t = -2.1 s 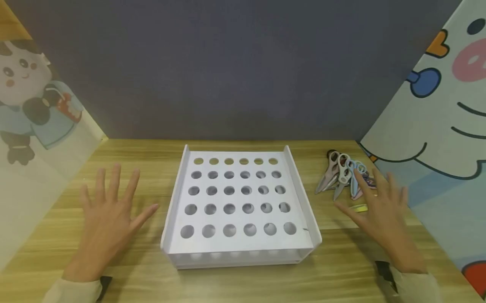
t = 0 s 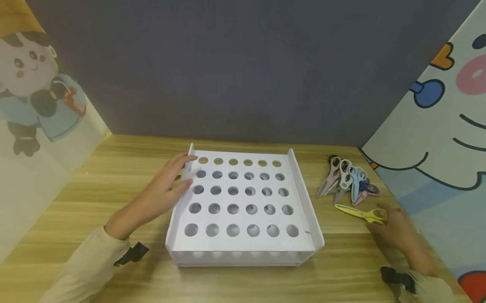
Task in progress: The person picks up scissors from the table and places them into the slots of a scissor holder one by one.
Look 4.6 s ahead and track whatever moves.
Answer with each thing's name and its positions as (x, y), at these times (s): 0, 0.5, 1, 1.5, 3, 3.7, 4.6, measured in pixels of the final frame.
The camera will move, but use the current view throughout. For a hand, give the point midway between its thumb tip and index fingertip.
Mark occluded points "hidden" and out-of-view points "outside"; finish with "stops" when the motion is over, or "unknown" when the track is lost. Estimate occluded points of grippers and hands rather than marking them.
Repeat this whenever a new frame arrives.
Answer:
yellow scissors: (363, 214) (356, 210) (348, 201) (340, 193) (311, 161) (325, 142) (279, 158)
right hand: (377, 216) (362, 216) (361, 196) (349, 186) (320, 139) (345, 134) (290, 152)

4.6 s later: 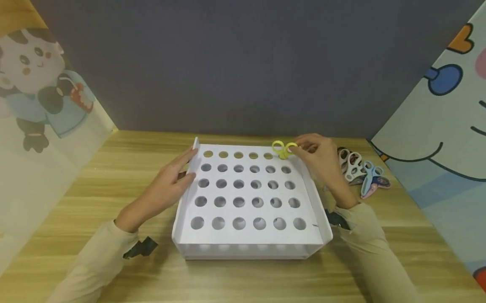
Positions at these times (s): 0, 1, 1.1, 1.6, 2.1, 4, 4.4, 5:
light blue scissors: (369, 177) (369, 177) (369, 177) (369, 177) (368, 184) (370, 212) (365, 209) (342, 200)
right hand: (295, 146) (324, 142) (327, 142) (348, 146) (369, 152) (380, 194) (377, 201) (358, 196)

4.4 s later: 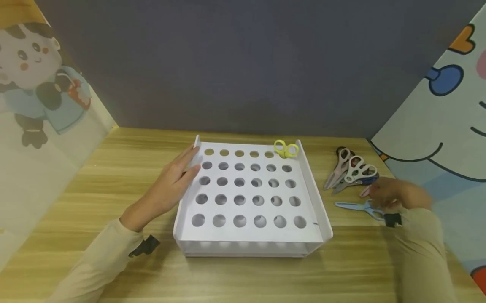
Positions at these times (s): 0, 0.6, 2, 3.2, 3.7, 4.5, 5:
light blue scissors: (364, 208) (342, 199) (340, 165) (348, 136) (327, 131) (273, 131) (259, 136)
right hand: (376, 200) (358, 194) (354, 145) (363, 122) (339, 115) (275, 117) (264, 127)

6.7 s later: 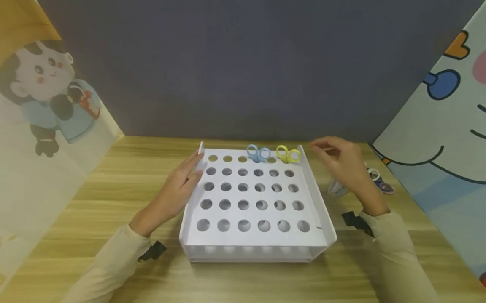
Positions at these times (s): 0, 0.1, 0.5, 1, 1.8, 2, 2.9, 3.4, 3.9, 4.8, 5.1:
large white scissors: (351, 177) (351, 177) (351, 177) (349, 181) (350, 186) (352, 187) (356, 165) (353, 153) (353, 138) (338, 113) (310, 106)
right hand: (317, 147) (322, 145) (342, 145) (356, 157) (356, 178) (357, 174) (363, 147) (364, 132) (366, 122) (348, 107) (319, 103)

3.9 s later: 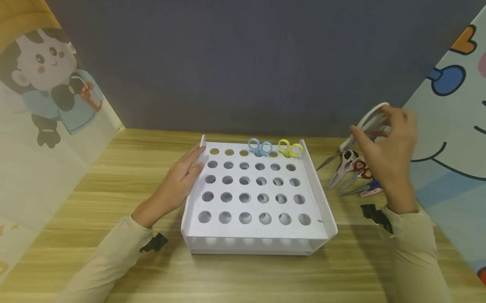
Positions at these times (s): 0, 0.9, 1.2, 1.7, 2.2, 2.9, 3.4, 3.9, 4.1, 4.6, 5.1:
large white scissors: (356, 134) (346, 109) (319, 102) (262, 104) (235, 113) (228, 134) (227, 135) stops
right hand: (369, 117) (352, 102) (323, 98) (261, 101) (230, 109) (226, 140) (227, 146) (230, 134) (244, 130) (282, 134) (320, 136)

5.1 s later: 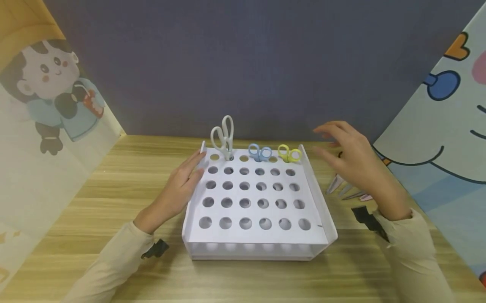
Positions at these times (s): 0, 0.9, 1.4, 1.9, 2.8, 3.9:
dark blue scissors: (371, 189) (371, 189) (371, 189) (367, 191) (370, 193) (365, 165)
right hand: (318, 141) (364, 153) (383, 170) (382, 180) (378, 178) (375, 146)

